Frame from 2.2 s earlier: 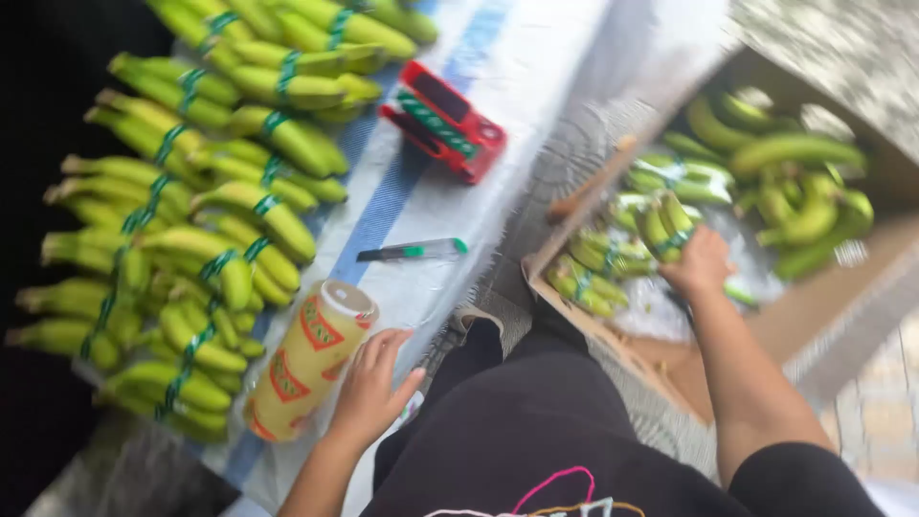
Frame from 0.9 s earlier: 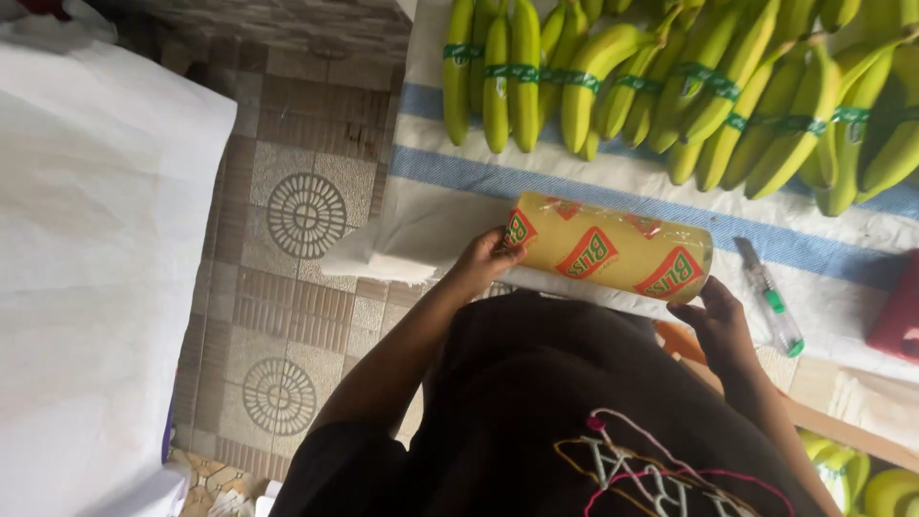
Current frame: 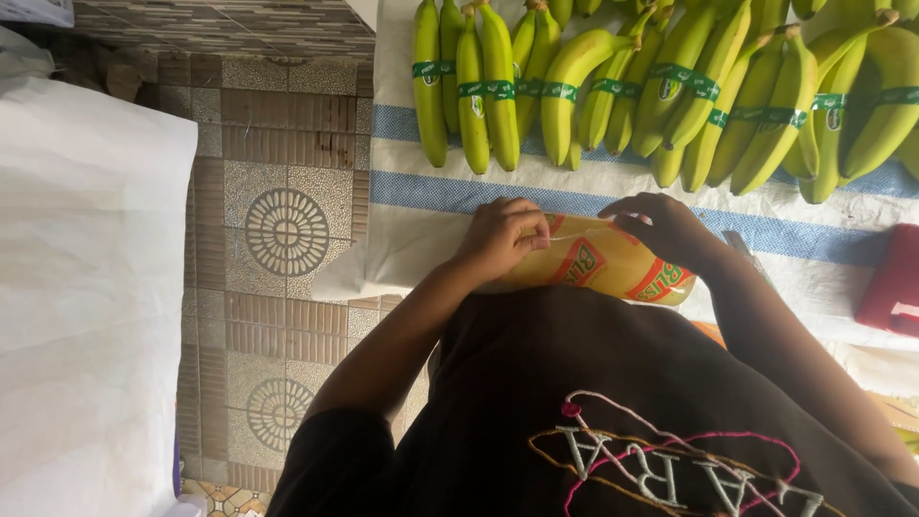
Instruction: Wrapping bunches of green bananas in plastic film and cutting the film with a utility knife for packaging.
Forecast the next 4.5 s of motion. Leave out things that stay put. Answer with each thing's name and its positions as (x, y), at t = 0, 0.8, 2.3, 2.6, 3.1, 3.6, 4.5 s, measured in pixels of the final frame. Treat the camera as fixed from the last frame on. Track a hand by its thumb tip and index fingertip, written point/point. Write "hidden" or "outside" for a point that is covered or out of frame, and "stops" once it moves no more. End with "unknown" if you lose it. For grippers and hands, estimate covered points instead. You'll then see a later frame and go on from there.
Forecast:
yellow roll of plastic film: (596, 261) (590, 259) (588, 265) (580, 277) stops
green banana bunch with green tape band: (689, 79) (689, 79) (614, 224) (598, 259) (596, 250) stops
left hand: (552, 241)/(539, 239) (557, 249)/(552, 230) (669, 318)/(664, 320) (637, 224)/(648, 238) (571, 154)/(562, 177) (575, 152)/(567, 179) (575, 154)/(574, 172)
right hand: (616, 219)/(605, 213) (615, 225)/(608, 215) (629, 224)/(612, 204) (626, 239)/(601, 218) (645, 191)/(626, 200) (607, 229)/(634, 214) (648, 235)/(661, 229)

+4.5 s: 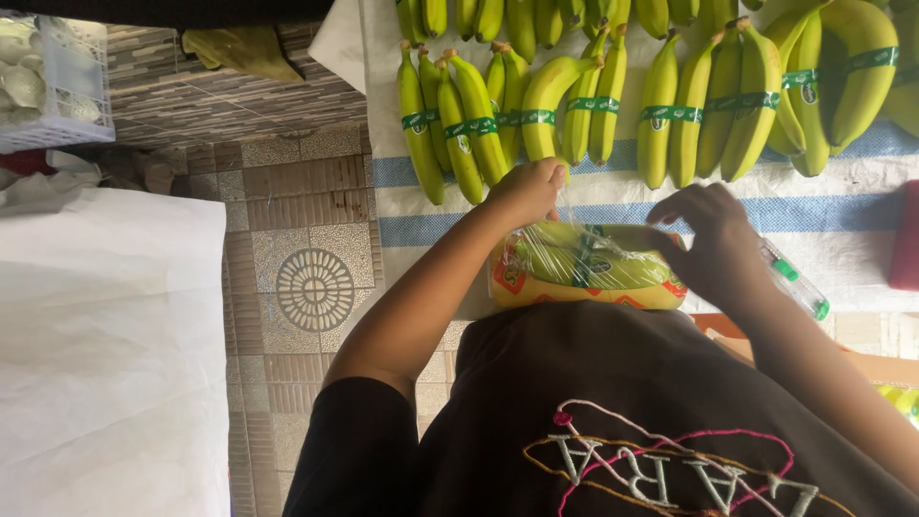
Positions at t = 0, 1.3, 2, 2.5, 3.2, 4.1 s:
left hand: (559, 168)/(563, 185) (566, 172)/(562, 193) (574, 156)/(571, 179) (609, 260)/(612, 226) (628, 202)/(618, 211) (609, 270)/(598, 223)
right hand: (643, 232)/(654, 224) (669, 216)/(667, 232) (678, 201)/(664, 206) (658, 208)/(653, 216) (626, 224)/(641, 205) (685, 167)/(683, 158)

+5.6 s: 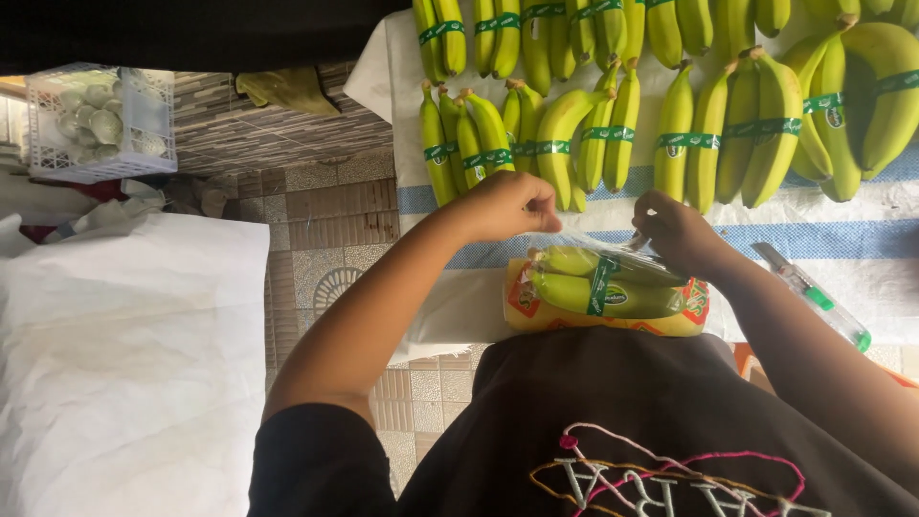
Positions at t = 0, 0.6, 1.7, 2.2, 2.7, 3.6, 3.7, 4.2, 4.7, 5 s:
yellow roll of plastic film: (605, 310) (605, 310) (605, 310) (605, 310) (605, 310) (605, 310) (605, 310) (573, 275) (593, 317) (593, 319)
green banana bunch with green tape band: (603, 283) (603, 283) (603, 312) (601, 311) (604, 313) (604, 311) (603, 309) (599, 313) (603, 285) (621, 278)
left hand: (557, 228)/(548, 229) (551, 213)/(550, 216) (549, 286)/(563, 278) (550, 285)/(566, 278) (551, 290)/(568, 286) (570, 258)/(565, 268) (563, 254)/(559, 263) (562, 286)/(557, 293) (537, 250)/(546, 251) (526, 264)/(537, 273)
right hand: (639, 227)/(630, 222) (636, 232)/(625, 225) (650, 254)/(637, 248) (572, 303)/(582, 295) (609, 263)/(597, 253) (595, 257)/(580, 250) (594, 264)/(580, 254) (585, 292)/(582, 241) (593, 268)/(576, 248) (614, 240)/(591, 232)

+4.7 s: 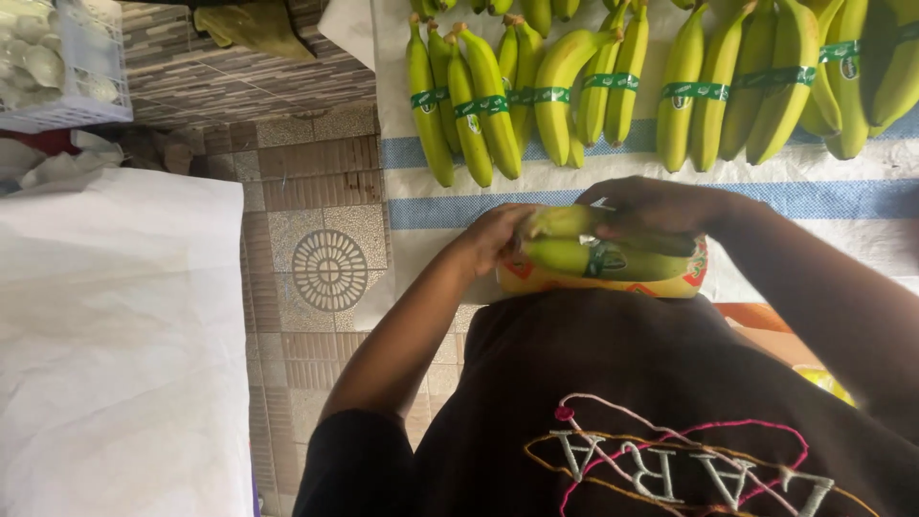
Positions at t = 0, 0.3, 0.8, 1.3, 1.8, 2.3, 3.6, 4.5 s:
yellow roll of plastic film: (600, 276) (605, 276) (623, 271) (642, 266) stops
green and clear utility knife: (805, 236) (805, 236) (805, 236) (777, 193) (831, 272) (738, 279) (581, 276) (852, 259)
green banana bunch with green tape band: (603, 244) (623, 237) (645, 253) (630, 254) (593, 200) (604, 195) (578, 130) (631, 106)
left hand: (534, 207)/(542, 209) (527, 220)/(536, 230) (591, 298)/(671, 209) (598, 279)/(625, 244) (568, 192)/(578, 218) (583, 187)/(598, 225) (541, 131)/(579, 151) (570, 136)/(647, 134)
right hand: (596, 226)/(577, 205) (621, 196)/(593, 188) (619, 207)/(596, 227) (714, 196)/(721, 179) (791, 295)/(809, 272) (713, 291)/(685, 274) (553, 254)/(539, 259) (762, 139)/(702, 133)

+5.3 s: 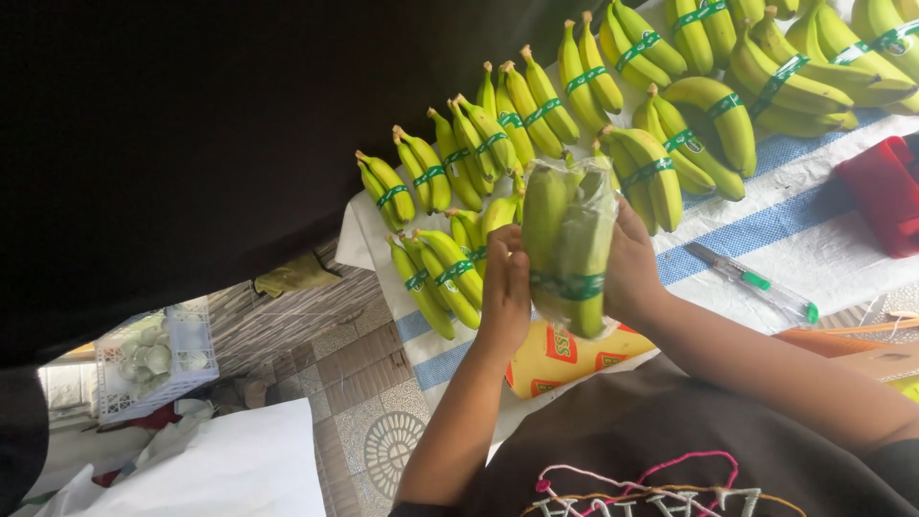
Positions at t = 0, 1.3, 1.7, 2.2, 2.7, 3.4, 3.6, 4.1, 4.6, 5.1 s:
green banana bunch with green tape band: (567, 251) (535, 317) (539, 318) (540, 263) (528, 263) (563, 222) (638, 205) outside outside outside
left hand: (513, 256)/(527, 235) (522, 301)/(539, 264) (531, 291)/(548, 272) (513, 248)/(551, 249) (506, 241)/(534, 243) (524, 195)/(563, 196) (598, 174)/(621, 183) outside outside outside
right hand: (591, 194)/(567, 194) (526, 202)/(512, 220) (546, 201)/(535, 209) (576, 340)/(565, 283) (539, 275)/(565, 264) (575, 276)/(604, 274) (693, 255)/(708, 263) outside outside outside

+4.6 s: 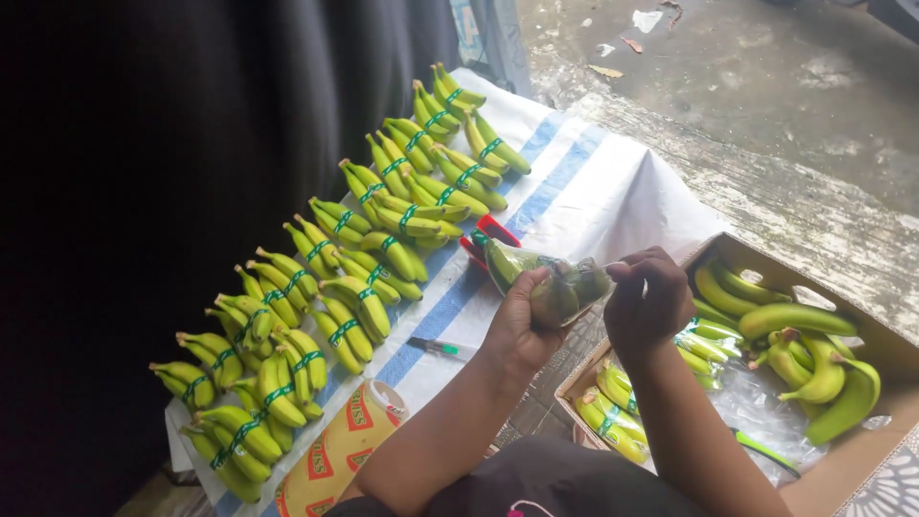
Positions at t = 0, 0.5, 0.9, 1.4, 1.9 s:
green banana bunch with green tape band: (549, 284) (588, 284) (567, 274) (559, 282) (597, 411)
left hand: (553, 264)/(557, 273) (585, 267)/(593, 278) (567, 252)/(547, 278) (564, 267)/(525, 265) (631, 400)/(613, 386)
right hand: (611, 258)/(626, 275) (624, 248)/(608, 242) (640, 256)/(636, 252) (642, 307)/(628, 279) (617, 431)/(610, 374)

